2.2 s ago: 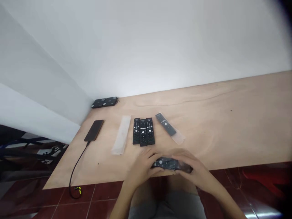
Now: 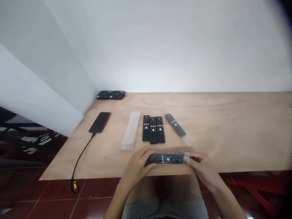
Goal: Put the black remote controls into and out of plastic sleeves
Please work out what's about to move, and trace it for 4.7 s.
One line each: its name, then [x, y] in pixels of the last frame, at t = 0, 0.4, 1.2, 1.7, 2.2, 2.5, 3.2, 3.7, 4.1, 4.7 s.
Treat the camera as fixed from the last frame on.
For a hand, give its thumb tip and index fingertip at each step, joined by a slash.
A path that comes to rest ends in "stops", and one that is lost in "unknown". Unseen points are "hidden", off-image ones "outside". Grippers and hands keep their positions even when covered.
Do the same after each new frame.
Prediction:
black remote control: [167, 159] [191, 155] [175, 138] [169, 130] [169, 130] [169, 130] [169, 130] [169, 130] [170, 129] [167, 129]
translucent plastic sleeve: [167, 159] [166, 155] [146, 160] [151, 156] [156, 156] [153, 162] [127, 129] [131, 129] stops
left hand: [155, 163]/[156, 152] [148, 158]/[152, 152] [127, 168]/[130, 159] [135, 161]/[137, 155] [136, 156]/[135, 151] [135, 153]/[130, 142] [126, 124]/[122, 121] [136, 125]/[135, 120] [153, 140]/[154, 132] [153, 146]/[156, 139]
right hand: [183, 156]/[180, 154] [206, 153]/[203, 152] [182, 144]/[182, 141] [169, 154]/[165, 156] [173, 158]/[170, 146] [157, 158]/[156, 162] [161, 148]/[157, 148] [158, 151]/[154, 152] [173, 144]/[167, 139] [191, 140]/[187, 136]

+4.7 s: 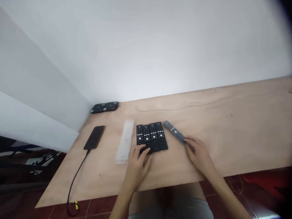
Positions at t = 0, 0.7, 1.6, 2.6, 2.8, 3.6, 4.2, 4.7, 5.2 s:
black remote control: [176, 133] [173, 168] [154, 168] [153, 168] [153, 169] [190, 159] [181, 136] [172, 133] [172, 133]
translucent plastic sleeve: [180, 136] [178, 166] [158, 165] [157, 166] [157, 167] [159, 169] [160, 169] [156, 171] [158, 170]
left hand: [149, 156]/[151, 149] [169, 175]/[172, 164] [146, 173]/[150, 164] [146, 174]/[150, 165] [146, 175]/[149, 166] [150, 177]/[152, 167] [148, 173]/[152, 166] [149, 173]/[151, 165] [139, 171]/[140, 161]
right hand: [187, 145]/[183, 140] [194, 166]/[187, 161] [168, 162]/[166, 161] [168, 163]/[167, 163] [167, 164]/[166, 163] [206, 154]/[204, 153] [186, 145]/[186, 136] [166, 161]/[164, 163] [181, 165]/[176, 158]

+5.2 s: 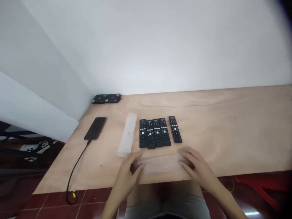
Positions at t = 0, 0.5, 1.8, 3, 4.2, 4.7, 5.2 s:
translucent plastic sleeve: [160, 164] [158, 162] [125, 133] [125, 136] stops
left hand: [141, 164]/[141, 154] [136, 160]/[133, 152] [124, 129]/[123, 128] [133, 123]/[134, 117] [149, 149]/[150, 143] [149, 147]/[148, 140] [136, 149]/[144, 142]
right hand: [182, 161]/[178, 154] [184, 159]/[179, 147] [155, 162]/[150, 162] [154, 161]/[153, 165] [174, 144]/[170, 140] [174, 145]/[171, 141] [175, 145]/[180, 151]

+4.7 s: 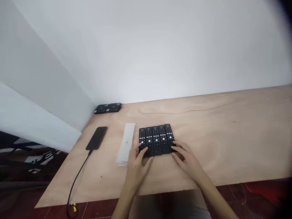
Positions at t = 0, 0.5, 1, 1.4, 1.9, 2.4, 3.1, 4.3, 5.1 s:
black remote control: [142, 142] [143, 142] [147, 157] [161, 170] [165, 173] [165, 171] [161, 169] [163, 169] [173, 166]
left hand: [149, 155]/[148, 148] [137, 157]/[144, 150] [146, 173]/[153, 167] [153, 176]/[153, 166] [161, 174]/[160, 170] [159, 178]/[162, 166] [149, 178]/[153, 166] [161, 176]/[162, 169] [127, 163]/[130, 160]
right hand: [174, 153]/[171, 149] [174, 152]/[180, 159] [168, 175]/[165, 170] [178, 176]/[171, 170] [172, 177]/[166, 164] [172, 176]/[168, 164] [173, 174]/[168, 162] [172, 174]/[166, 162] [179, 166]/[175, 157]

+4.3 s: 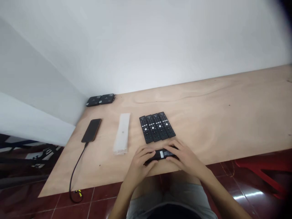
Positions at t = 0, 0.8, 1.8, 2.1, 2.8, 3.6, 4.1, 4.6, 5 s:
black remote control: [160, 155] [169, 151] [180, 157] [178, 154] [180, 153] [168, 153] [152, 157] [144, 152] [136, 132]
translucent plastic sleeve: [122, 133] [122, 137] [147, 144] [145, 140] [145, 148] [154, 156] [158, 156] [148, 159] [136, 138]
left hand: [156, 160]/[158, 154] [123, 151]/[126, 149] [157, 161]/[160, 159] [156, 159]/[162, 155] [161, 157]/[165, 148] [163, 159]/[166, 143] [166, 159]/[168, 152] [151, 168]/[150, 163] [141, 142]/[143, 137]
right hand: [167, 158]/[162, 148] [174, 150]/[170, 142] [184, 162]/[179, 152] [183, 159]/[177, 146] [185, 156]/[179, 145] [187, 150]/[180, 140] [180, 151]/[178, 148] [169, 148]/[162, 142] [158, 150]/[152, 140]

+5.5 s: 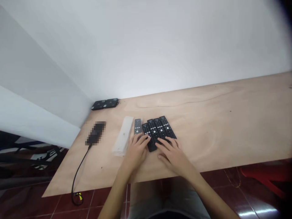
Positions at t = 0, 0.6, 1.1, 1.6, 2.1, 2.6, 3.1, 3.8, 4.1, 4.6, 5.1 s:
black remote control: [149, 137] [160, 157] [156, 160] [158, 159] [158, 161] [159, 160] [158, 161] [159, 161] [162, 160] [166, 159] [180, 162]
translucent plastic sleeve: [123, 136] [123, 136] [123, 136] [123, 136] [123, 136] [123, 136] [123, 136] [123, 136] [123, 136] [130, 137] [140, 149]
left hand: [143, 147]/[152, 139] [164, 164]/[167, 156] [148, 168]/[148, 160] [146, 168]/[145, 164] [152, 159]/[151, 158] [151, 161]/[153, 155] [146, 169]/[143, 158] [155, 168]/[155, 160] [130, 157]/[136, 150] [131, 157]/[134, 155] [157, 163]/[159, 161]
right hand: [160, 156]/[154, 145] [174, 166]/[167, 156] [172, 161]/[168, 159] [174, 162]/[170, 158] [169, 161]/[164, 152] [169, 162]/[164, 152] [169, 161]/[164, 152] [169, 164]/[163, 153] [171, 161]/[166, 155] [173, 158]/[169, 154] [188, 158]/[186, 163]

